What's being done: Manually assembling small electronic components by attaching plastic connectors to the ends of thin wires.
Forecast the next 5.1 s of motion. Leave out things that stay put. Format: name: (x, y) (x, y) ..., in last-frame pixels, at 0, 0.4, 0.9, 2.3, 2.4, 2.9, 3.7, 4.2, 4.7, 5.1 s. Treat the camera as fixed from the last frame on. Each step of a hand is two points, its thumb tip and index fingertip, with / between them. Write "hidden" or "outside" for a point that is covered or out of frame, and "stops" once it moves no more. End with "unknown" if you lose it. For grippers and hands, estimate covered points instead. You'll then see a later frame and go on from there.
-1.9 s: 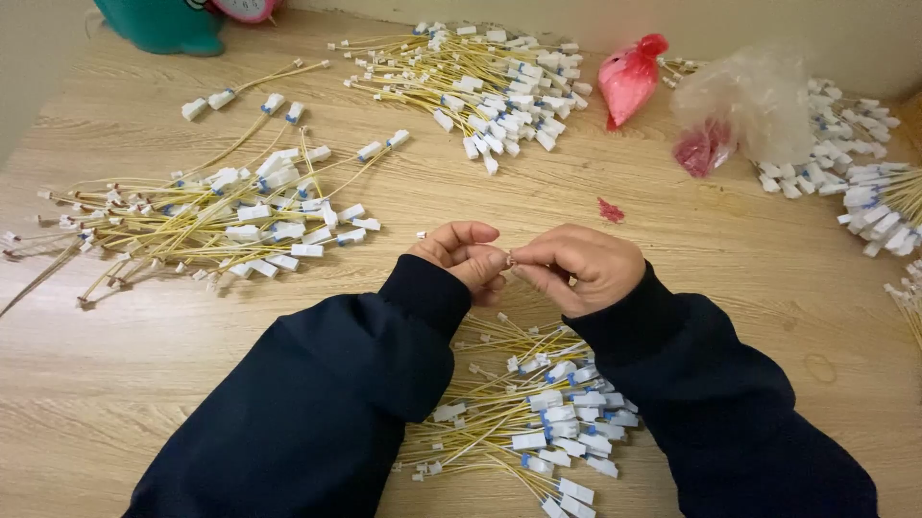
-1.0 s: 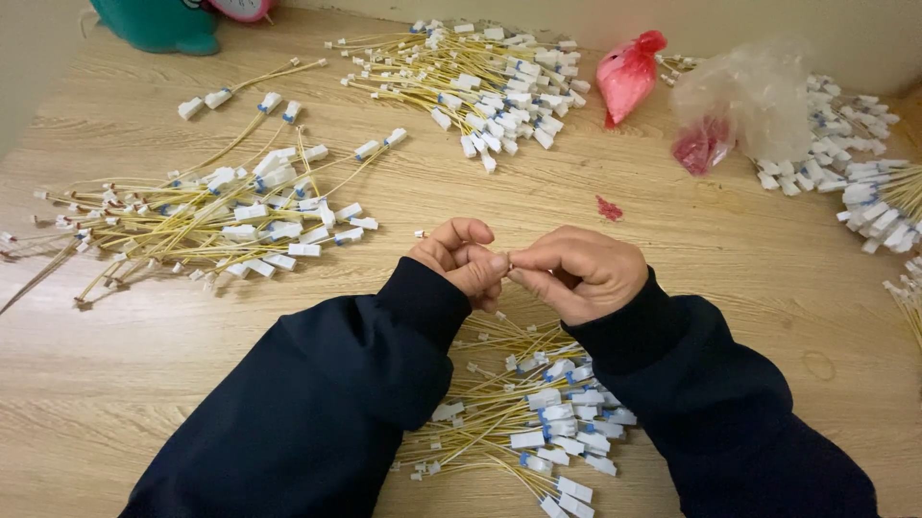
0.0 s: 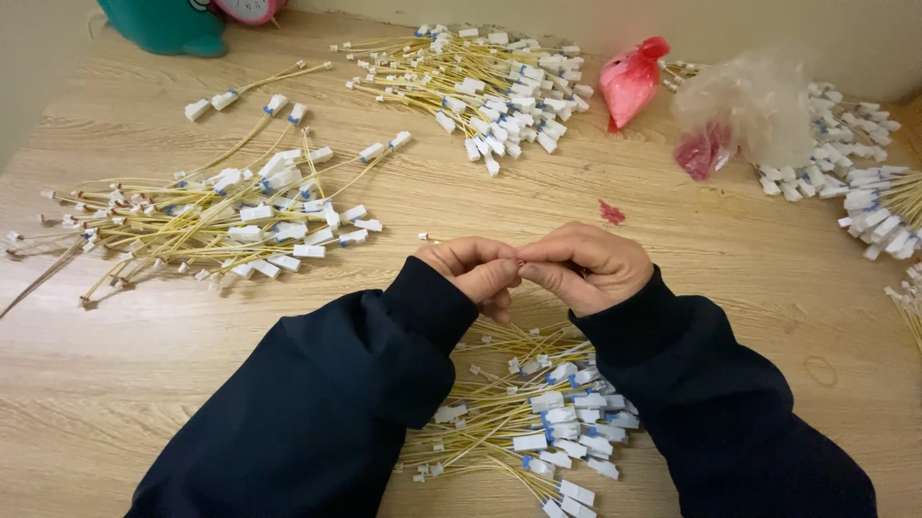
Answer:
yellow wire with white connectors: (527, 265) (527, 266) (524, 268) (519, 285) (519, 285) (521, 280) (522, 270) (529, 267) stops

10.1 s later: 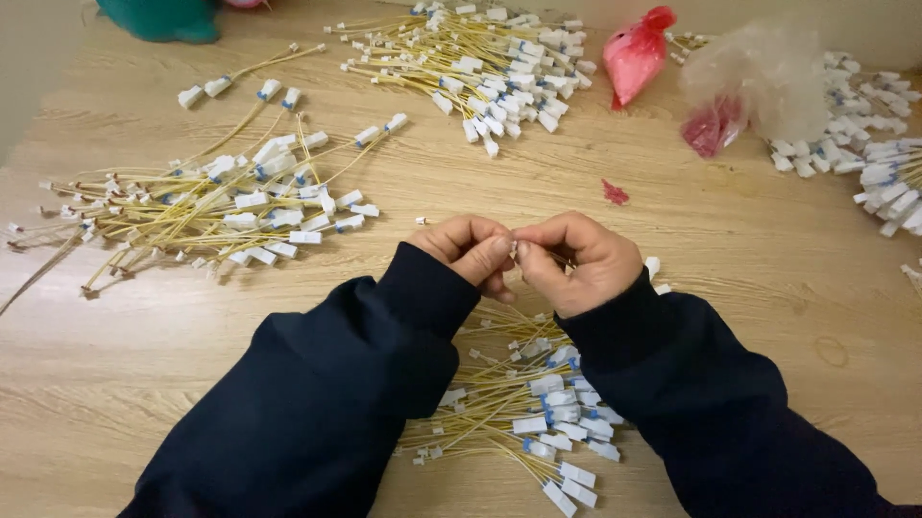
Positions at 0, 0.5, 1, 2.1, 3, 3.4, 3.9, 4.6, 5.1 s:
yellow wire with white connectors: (527, 252) (479, 249) (503, 232) stops
yellow wire with white connectors: hidden hidden (545, 270) (542, 245) (539, 238) (529, 239) stops
left hand: (507, 242)/(513, 246) (452, 224)/(449, 226) (509, 276)/(513, 254) (472, 252)/(487, 239) (486, 238)/(492, 232) (486, 239)/(484, 242) (491, 244)/(490, 241) (494, 249)/(495, 247) (495, 250)/(496, 247)
right hand: (522, 245)/(521, 234) (515, 309)/(507, 303) (565, 318)/(562, 306) (554, 252)/(552, 245) (568, 239)/(565, 227) (619, 203)/(614, 191) (633, 203)/(622, 185) (654, 209)/(624, 186) (636, 205)/(604, 198)

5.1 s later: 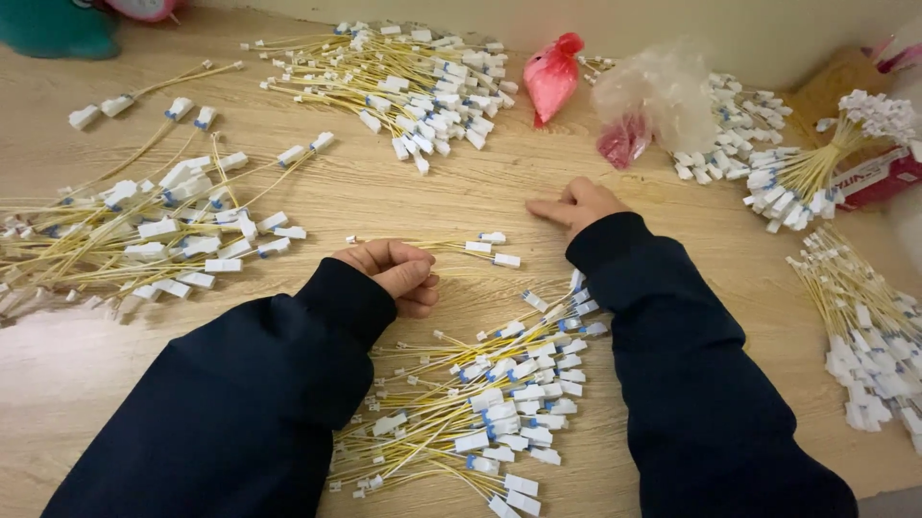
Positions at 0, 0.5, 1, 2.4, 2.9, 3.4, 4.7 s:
yellow wire with white connectors: (462, 255) (463, 253) (462, 253) (466, 254) (453, 261) (455, 266) (474, 286)
left hand: (428, 266)/(430, 263) (429, 265)/(430, 264) (432, 267)/(433, 264) (441, 275)/(450, 266) (441, 266)/(451, 261) (441, 273)/(447, 270) (454, 297)/(456, 290)
right hand: (563, 215)/(534, 209) (581, 191)/(570, 185) (540, 199)/(548, 195) (478, 220)/(486, 224) (446, 260)/(450, 256) (443, 273)/(449, 260) (457, 288)/(451, 284)

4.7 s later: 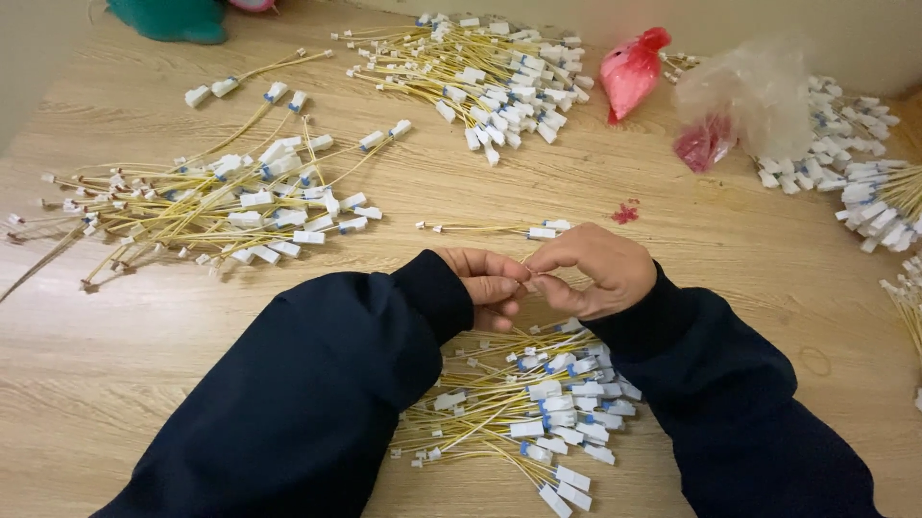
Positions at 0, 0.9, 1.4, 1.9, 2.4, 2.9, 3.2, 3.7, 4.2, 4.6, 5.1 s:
left hand: (517, 287)/(519, 280) (502, 262)/(512, 258) (503, 270)/(508, 257) (508, 272)/(502, 241) (508, 271)/(503, 244) (504, 271)/(497, 243) (503, 272)/(493, 239) (503, 274)/(495, 242) (506, 270)/(496, 236) stops
right hand: (523, 277)/(518, 272) (528, 263)/(525, 257) (526, 265)/(524, 256) (520, 267)/(515, 264) (515, 269)/(513, 265) (518, 268)/(515, 271) (521, 264)/(514, 266) (525, 269)/(508, 263) (525, 266)/(517, 256) stops

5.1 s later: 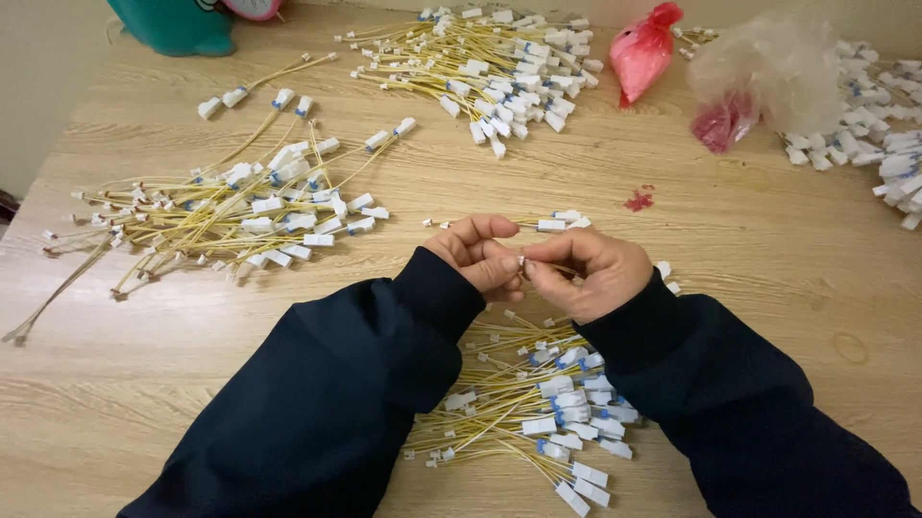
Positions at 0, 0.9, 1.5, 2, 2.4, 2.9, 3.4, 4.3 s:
yellow wire with white connectors: (550, 266) (543, 269) (560, 267) (526, 235) (508, 247) (492, 251) (502, 243) (539, 315)
yellow wire with white connectors: hidden hidden hidden (514, 266) (514, 266) (514, 266) (534, 229) (570, 289)
left hand: (515, 264)/(511, 233) (507, 268)/(520, 235) (520, 271)/(520, 222) (481, 236)/(479, 198) (452, 218)/(459, 194) (436, 206)/(443, 191) (435, 202)/(443, 187) (500, 244)/(515, 228)
right hand: (531, 265)/(528, 245) (533, 269)/(526, 255) (535, 268)/(532, 260) (535, 237)/(526, 230) (522, 260)/(523, 257) (524, 272)/(523, 245) (548, 242)/(545, 233) (511, 301)/(516, 319)

